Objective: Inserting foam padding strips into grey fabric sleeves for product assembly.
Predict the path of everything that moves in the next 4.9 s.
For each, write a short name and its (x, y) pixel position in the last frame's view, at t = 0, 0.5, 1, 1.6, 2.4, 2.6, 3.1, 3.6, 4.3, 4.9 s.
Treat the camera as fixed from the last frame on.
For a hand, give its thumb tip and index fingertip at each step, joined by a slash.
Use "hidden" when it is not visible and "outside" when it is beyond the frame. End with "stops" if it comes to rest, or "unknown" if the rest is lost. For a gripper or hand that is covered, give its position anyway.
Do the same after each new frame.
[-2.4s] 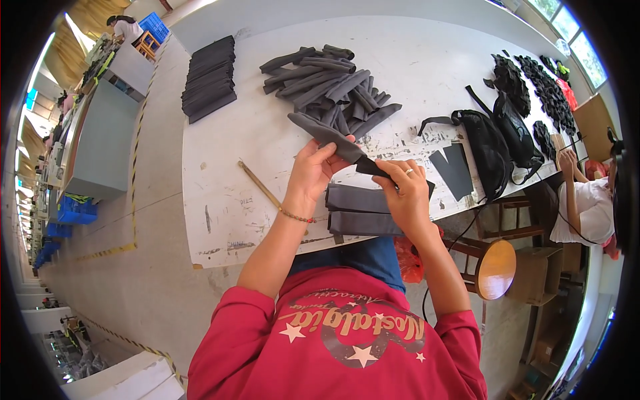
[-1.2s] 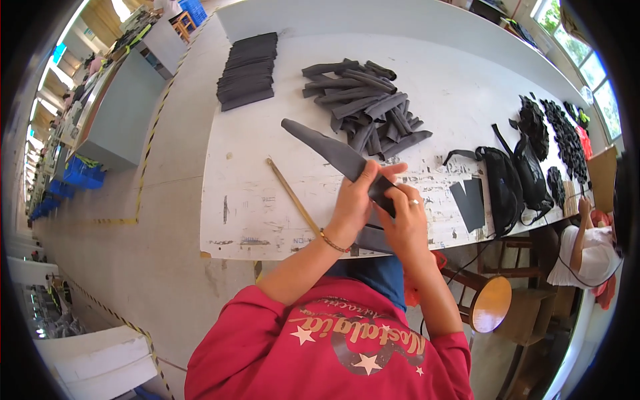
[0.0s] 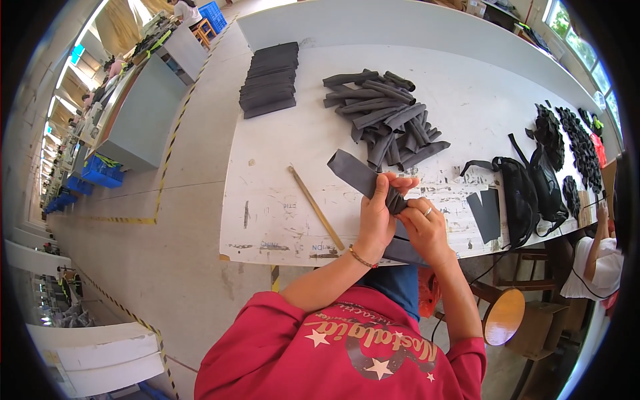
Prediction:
grey fabric sleeve: (364, 179) (373, 177) (397, 208) (406, 227) stops
grey fabric sleeve: hidden hidden hidden (373, 152) (375, 159) (373, 164) (381, 173) (361, 172) (356, 175) (356, 180)
black foam strip: (479, 217) (479, 217) (479, 217) (475, 210) (438, 215) (428, 220) (441, 214) (401, 216) hidden hidden
left hand: (379, 177)/(394, 176) (370, 161)/(390, 158) (370, 173)/(387, 168) (374, 143)/(367, 143) (376, 163)/(376, 161) (375, 161)/(378, 160) (390, 177)/(386, 170) (396, 181)/(407, 186) (391, 184)/(405, 184) (375, 176)/(394, 175)
right hand: (401, 217)/(405, 213) (418, 207)/(425, 213) (432, 215)/(430, 219) (472, 215)/(480, 212) (432, 223)/(445, 210) (413, 229)/(423, 204) (421, 211)/(426, 196) (393, 217)/(403, 203) (397, 219)/(401, 211) (402, 216)/(406, 213)

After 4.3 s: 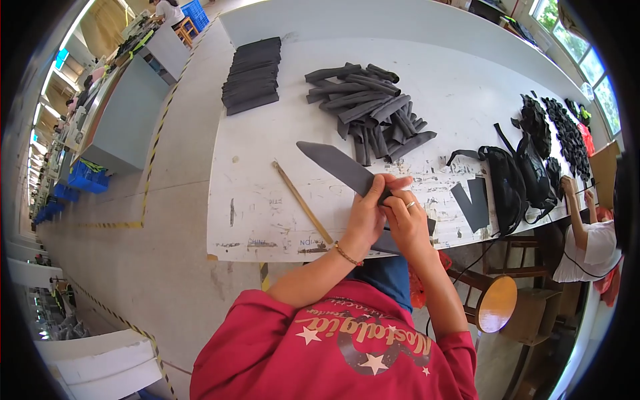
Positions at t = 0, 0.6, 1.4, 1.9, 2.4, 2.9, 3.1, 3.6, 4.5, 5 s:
grey fabric sleeve: (342, 168) (342, 172) (336, 170) (367, 183) (393, 242) (385, 242) stops
grey fabric sleeve: hidden hidden hidden hidden hidden (353, 145) (348, 139) (355, 173) (365, 164) (362, 155)
black foam strip: (464, 206) (464, 206) (464, 206) (464, 206) (464, 206) (461, 198) (458, 200) (468, 231) (433, 203) (434, 202)
left hand: (378, 176)/(392, 175) (362, 168)/(381, 167) (352, 164)/(372, 158) (334, 156)/(346, 153) (371, 230)/(364, 225) (347, 146)/(342, 147) (354, 146)/(347, 150) (351, 177)/(357, 177) (370, 163)/(378, 156) (385, 169)/(385, 148)
right hand: (385, 211)/(389, 202) (390, 208)/(394, 204) (371, 196)/(382, 191) (407, 196)/(408, 198) (424, 243)/(430, 241) (458, 208)/(465, 203) (460, 213)/(461, 207) (467, 234)/(467, 227) (419, 209)/(420, 192) (406, 204)/(419, 176)

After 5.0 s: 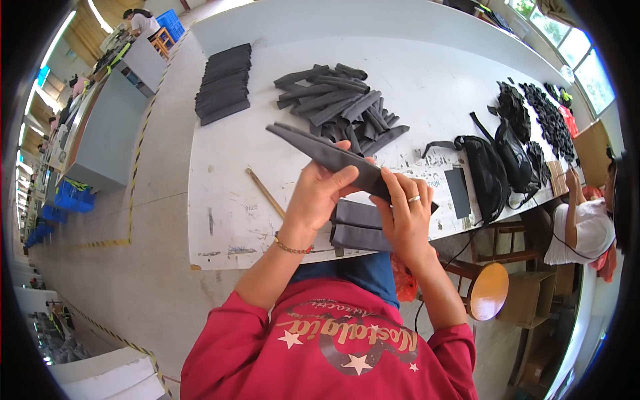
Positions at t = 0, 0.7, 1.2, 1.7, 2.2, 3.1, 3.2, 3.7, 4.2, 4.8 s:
grey fabric sleeve: (328, 154) (298, 154) (316, 161) (310, 169) (307, 163) (334, 176) (339, 178) (345, 189) (376, 217) (368, 216)
black foam strip: (403, 195) (356, 195) hidden hidden hidden hidden hidden hidden hidden hidden
left hand: (352, 166)/(351, 145) (341, 163)/(354, 165) (325, 151)/(341, 150) (334, 170)/(353, 170) (319, 155)/(338, 153) (302, 156)/(309, 152) (304, 159)/(311, 155) (315, 167)/(322, 162) (350, 203)/(346, 199) (343, 137)/(342, 141)
right hand: (378, 199)/(387, 170) (355, 211)/(360, 195) (367, 214)/(370, 206) (359, 207)/(361, 202) (362, 193)/(367, 194) (411, 183)/(410, 178) (374, 189)/(374, 183) (385, 194)/(384, 197) (412, 214)/(418, 220) (451, 197)/(454, 194)

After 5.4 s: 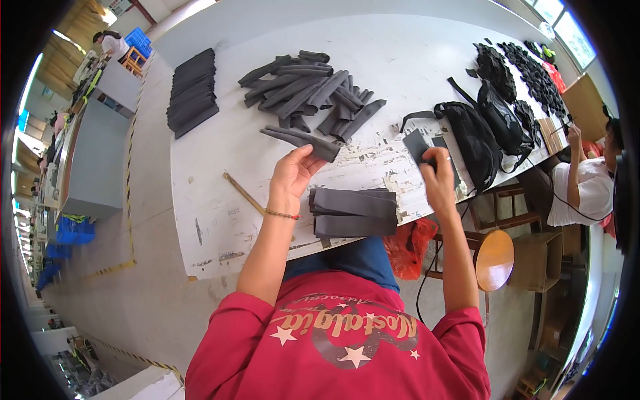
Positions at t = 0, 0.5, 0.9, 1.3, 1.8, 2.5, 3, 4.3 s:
grey fabric sleeve: (302, 142) (284, 150) (295, 148) (296, 149) (285, 148) (287, 149) (285, 161) (354, 202)
black foam strip: (421, 151) (363, 178) (358, 168) (372, 169) (328, 186) (337, 172) hidden hidden
left hand: (309, 146)/(312, 144) (298, 141)/(304, 139) (302, 141)/(312, 141) (314, 143)/(326, 143) (325, 147)/(339, 149) (293, 135)/(309, 124) (306, 152)/(323, 140) (323, 194)/(323, 188)
right hand: (423, 163)/(428, 156) (363, 189)/(366, 162) (353, 176)/(352, 157) (348, 172)/(345, 151) (335, 186)/(336, 169) (347, 183)/(350, 178) (339, 182)/(341, 180) (389, 201)/(393, 196)

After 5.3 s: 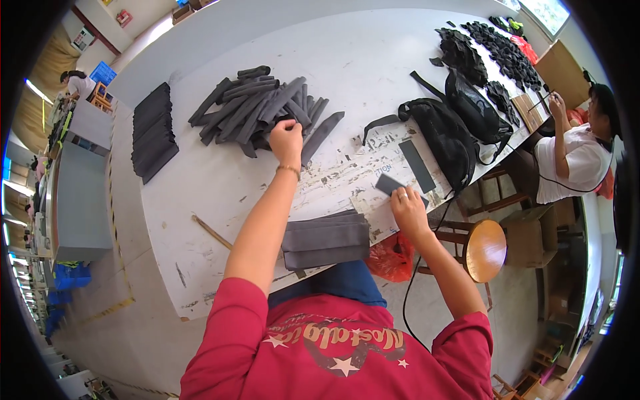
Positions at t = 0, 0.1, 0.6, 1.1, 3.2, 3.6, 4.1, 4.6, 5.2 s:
grey fabric sleeve: (285, 118) (276, 130) (272, 163) (249, 173) (231, 201) (220, 201) (230, 198) (221, 200) (225, 206)
grey fabric sleeve: (283, 99) (279, 105) (275, 150) stops
black foam strip: (398, 190) (396, 200) (407, 200) (288, 221) (262, 230) (253, 227) (254, 224) (263, 223) hidden
left hand: (299, 125)/(293, 125) (287, 136)/(285, 134) (272, 183)/(273, 179) (282, 192)/(268, 169) (261, 192)/(268, 180) (247, 189)/(257, 186) (250, 193)/(265, 194) (251, 192)/(265, 190) (240, 195)/(261, 183)
right hand: (397, 203)/(397, 196) (392, 218)/(393, 204) (419, 197)/(419, 185) (301, 221)/(296, 195) (278, 218)/(276, 199) (282, 226)/(279, 214) (278, 223)/(278, 217) (292, 222)/(291, 213) (291, 221)/(291, 219)

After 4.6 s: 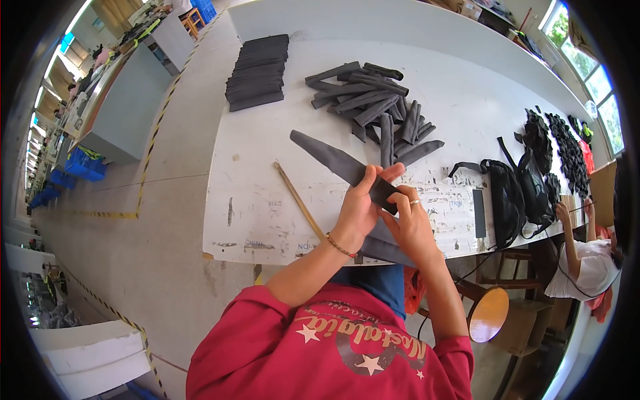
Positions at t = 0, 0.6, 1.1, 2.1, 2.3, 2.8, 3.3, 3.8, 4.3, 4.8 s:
grey fabric sleeve: (333, 159) (344, 166) (343, 172) (364, 177) (365, 180) (368, 189) (400, 234) (399, 234) (392, 227) (392, 227)
left hand: (368, 166)/(379, 171) (371, 163)/(391, 163) (373, 175)/(391, 173) (349, 164)/(358, 158) (347, 162)/(355, 158) (353, 167)/(361, 165) (379, 215)/(377, 210) (380, 239)/(387, 216) (376, 178)/(372, 169) (375, 158)/(372, 159)
right hand: (386, 209)/(393, 200) (394, 206)/(398, 204) (387, 206)/(390, 204) (406, 200)/(409, 196) (408, 202)/(411, 198) (401, 203)/(400, 199) (428, 237)/(428, 237) (421, 246)/(428, 228) (452, 225)/(456, 220) (469, 219)/(469, 216)

